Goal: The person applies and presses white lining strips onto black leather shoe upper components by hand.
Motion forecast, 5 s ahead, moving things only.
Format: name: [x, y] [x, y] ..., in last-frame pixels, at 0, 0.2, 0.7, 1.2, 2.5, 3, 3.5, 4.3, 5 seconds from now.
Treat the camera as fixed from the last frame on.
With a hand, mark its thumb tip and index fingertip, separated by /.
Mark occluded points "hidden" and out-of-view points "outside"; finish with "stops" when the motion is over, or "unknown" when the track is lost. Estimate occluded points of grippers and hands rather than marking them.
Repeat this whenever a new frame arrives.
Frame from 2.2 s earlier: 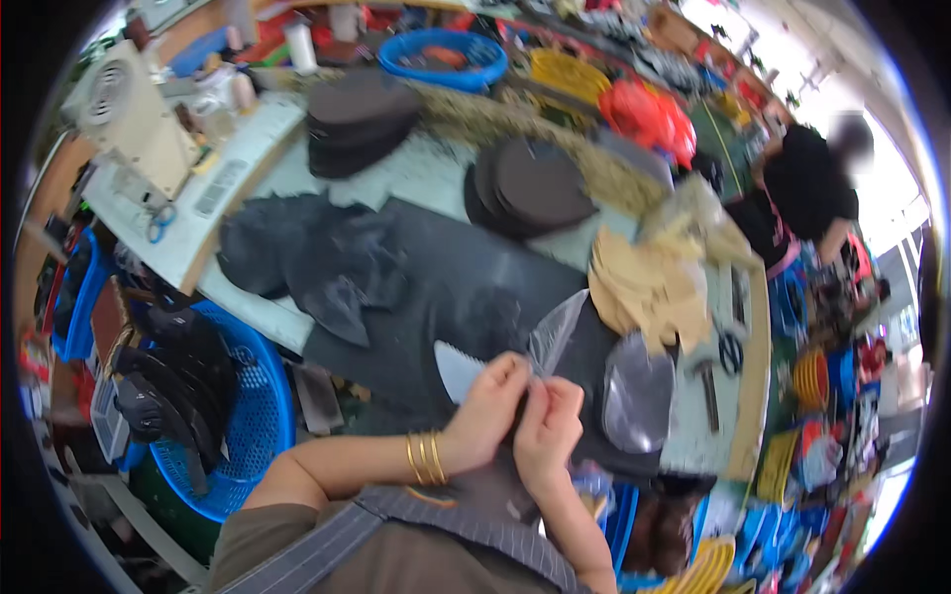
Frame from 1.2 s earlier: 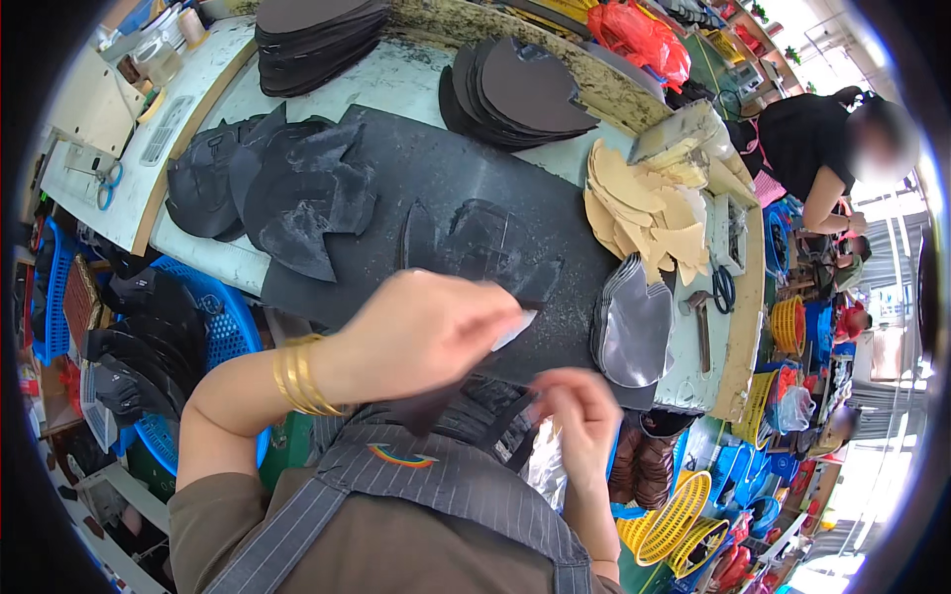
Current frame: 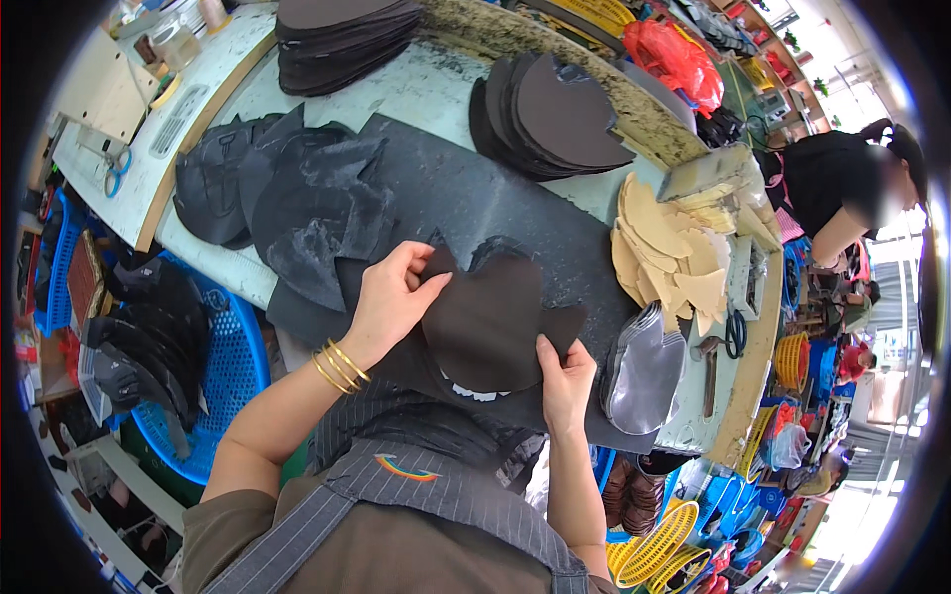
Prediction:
black leather shoe upper: [319, 211] [319, 211] [319, 211] [319, 211] [301, 184] [500, 307] [496, 294] stops
white serrated lining strip: hidden hidden hidden hidden hidden [644, 239] [635, 275] [543, 424] [584, 489]
tan backing paper: hidden hidden hidden hidden hidden [634, 239] [616, 266] [523, 341] [599, 394]
left hand: [443, 278]/[433, 257] [443, 283]/[433, 259] [484, 391]/[492, 329] [426, 360]/[444, 347] [269, 228]/[271, 211] [501, 405]/[505, 368] [583, 306]/[585, 305] [539, 375]/[561, 360] [520, 422]/[520, 434]
right hand: [541, 338]/[537, 336] [539, 342]/[535, 338] [557, 341]/[561, 343] [527, 395]/[522, 372] [536, 302]/[561, 275] [649, 246]/[653, 243] [650, 338]/[650, 319] [562, 376]/[572, 357] [581, 391]/[561, 392]

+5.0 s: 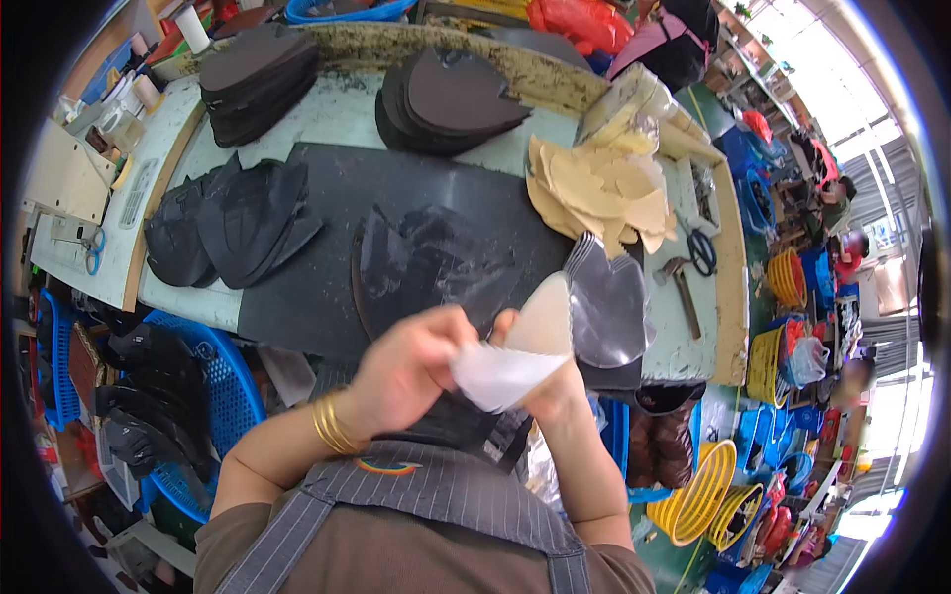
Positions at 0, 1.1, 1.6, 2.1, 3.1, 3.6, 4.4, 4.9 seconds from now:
white serrated lining strip: [498, 374] [369, 289] [366, 299] stops
brown fabric lining piece: [608, 307] [608, 307] [600, 291] [563, 290] [471, 286] [463, 357] [470, 299] [446, 304]
clear plastic backing film: hidden hidden [602, 293] [571, 271] [507, 291] [552, 425] hidden hidden
left hand: [455, 350]/[458, 362] [399, 307]/[400, 272] [436, 403]/[447, 324] [530, 340]/[531, 331] [485, 320]/[471, 319] [444, 288]/[458, 304] [398, 268]/[430, 280] [391, 253]/[381, 243]
right hand: [526, 321]/[505, 326] [452, 328]/[471, 314] [586, 324]/[598, 316] [544, 321]/[546, 318] [539, 298]/[532, 296] [587, 424]/[589, 416] [525, 287]/[490, 270] [489, 302]/[482, 298]

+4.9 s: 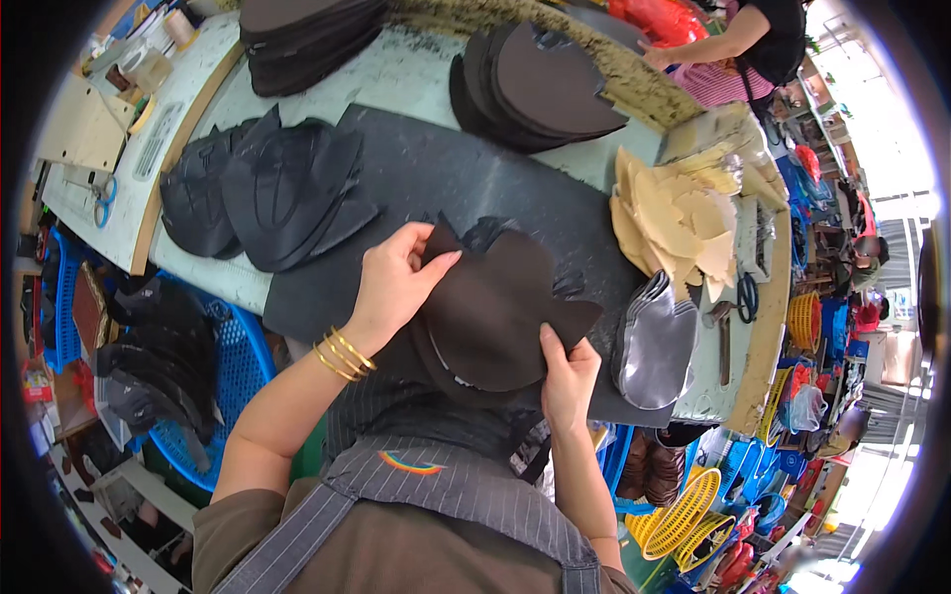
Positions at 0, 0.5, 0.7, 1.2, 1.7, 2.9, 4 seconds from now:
brown fabric lining piece: [493, 312] [499, 303] [488, 308] [562, 79] stops
black leather shoe upper: [294, 190] [294, 190] [294, 190] [294, 190] [294, 190] [304, 175] [497, 271]
left hand: [448, 258]/[437, 243] [499, 357]/[501, 303] [493, 406]/[500, 329] [462, 313]/[456, 253] [421, 282]/[399, 233] [305, 228]/[307, 213] [470, 384]/[482, 363]
right hand: [546, 329]/[538, 321] [541, 325]/[542, 319] [554, 333]/[557, 336] [455, 329]/[472, 268] [462, 302]/[512, 236] [338, 234]/[362, 211] [629, 237]/[648, 238]

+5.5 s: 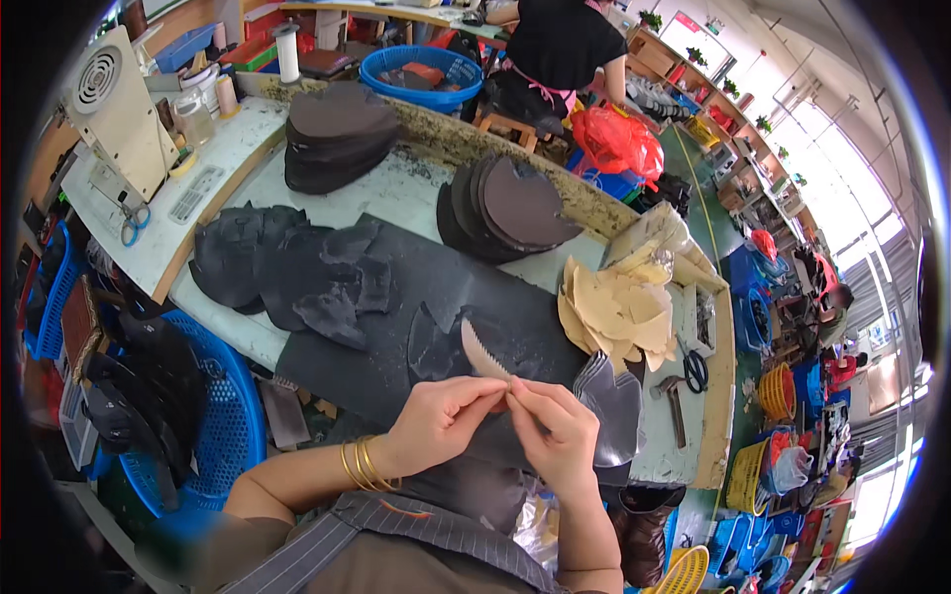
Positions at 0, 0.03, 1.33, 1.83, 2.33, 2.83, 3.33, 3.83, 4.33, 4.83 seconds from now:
white serrated lining strip: [483, 353] [483, 351] [452, 380] [442, 383] stops
brown fabric lining piece: [612, 413] [612, 413] [612, 413] [603, 396] [530, 390] [500, 358] [532, 381] [480, 418] [513, 431] [460, 377]
clear plastic backing film: hidden hidden hidden [604, 397] [539, 382] [506, 354] [545, 373] [542, 525] hidden hidden
left hand: [493, 396]/[505, 383] [495, 398]/[507, 384] [432, 379]/[437, 361] [456, 425]/[473, 388] [514, 412]/[520, 407] [499, 396]/[509, 394] [504, 406]/[496, 404] [468, 376]/[470, 389] [461, 454]/[450, 455] [427, 334]/[425, 327]
right hand: [506, 402]/[511, 383] [507, 402]/[513, 386] [475, 404]/[494, 393] [584, 425]/[599, 413] [533, 411]/[541, 402] [517, 402]/[514, 384] [522, 394]/[524, 395] [563, 527]/[566, 521] [555, 426]/[523, 406] [507, 380]/[501, 375]

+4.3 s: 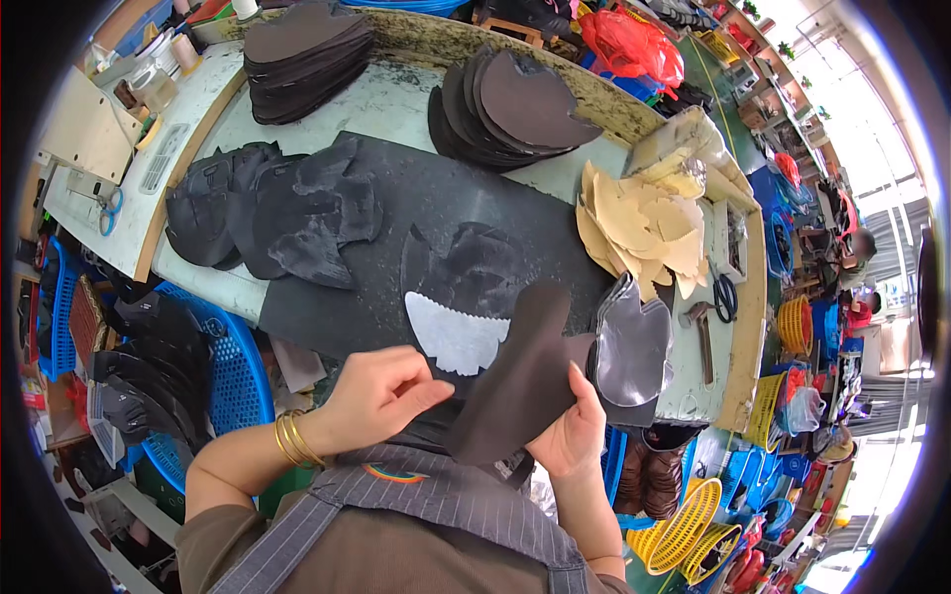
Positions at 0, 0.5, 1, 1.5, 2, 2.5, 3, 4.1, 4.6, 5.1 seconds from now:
brown fabric lining piece: [520, 374] [456, 306] [458, 306] [470, 309] [448, 308] [448, 308] hidden hidden hidden hidden
black leather shoe upper: [309, 215] [309, 215] [309, 215] [309, 215] [309, 215] [309, 191] [452, 283] [475, 282] stops
white serrated lining strip: hidden hidden hidden hidden hidden hidden [593, 202] [536, 220] [456, 282] [546, 397]
tan backing paper: hidden hidden hidden hidden hidden hidden [592, 206] [533, 221] [463, 276] [594, 341]
left hand: [458, 411]/[448, 408] [415, 260]/[412, 252] [416, 268]/[406, 243] [477, 395]/[473, 320] [402, 312]/[404, 261] [292, 245]/[292, 225] [487, 379]/[483, 341] [494, 251]/[509, 244] [499, 327]/[516, 311] [497, 378]/[506, 381]
right hand: [569, 366]/[532, 341] [513, 305]/[506, 300] [509, 317]/[510, 305] [533, 309]/[535, 316] [437, 300]/[461, 248] [547, 240]/[560, 227] [606, 212]/[607, 206] [513, 273]/[519, 248] [520, 335]/[523, 316] [578, 341]/[560, 342]

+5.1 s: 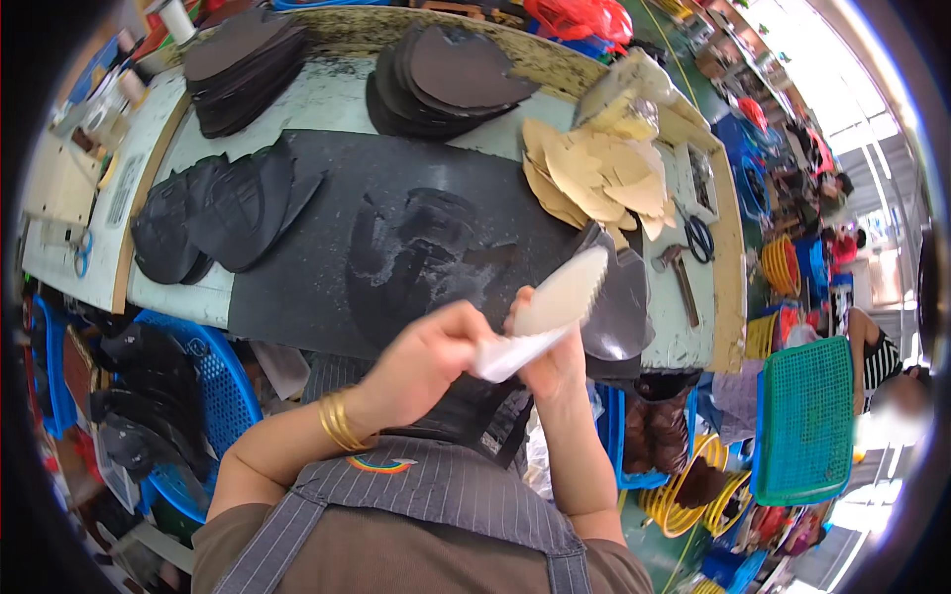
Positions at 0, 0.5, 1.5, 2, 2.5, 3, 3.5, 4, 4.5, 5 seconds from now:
white serrated lining strip: [513, 350] [484, 374] [392, 304] stops
brown fabric lining piece: [618, 304] [618, 304] [606, 279] [555, 270] [428, 257] [485, 281] [428, 347] [451, 317] [414, 271] [414, 269]
clear plastic backing film: hidden hidden [607, 281] [560, 261] [465, 268] [502, 263] [556, 447] hidden hidden hidden
tan backing paper: [565, 294] [517, 418] stops
left hand: [459, 336]/[469, 338] [476, 339]/[473, 307] [419, 386]/[429, 324] [509, 318]/[516, 309] [462, 307]/[474, 295] [492, 313]/[486, 322] [475, 295]/[480, 299] [412, 339]/[435, 345] [373, 253]/[368, 241] [368, 250]/[357, 217]
right hand: [547, 295]/[528, 298] [507, 370]/[531, 338] [557, 312]/[574, 304] [533, 298]/[540, 288] [484, 311]/[482, 282] [518, 305]/[525, 305] [593, 443]/[601, 434] [529, 295]/[480, 271] [475, 285]/[469, 281] [467, 289]/[471, 278]

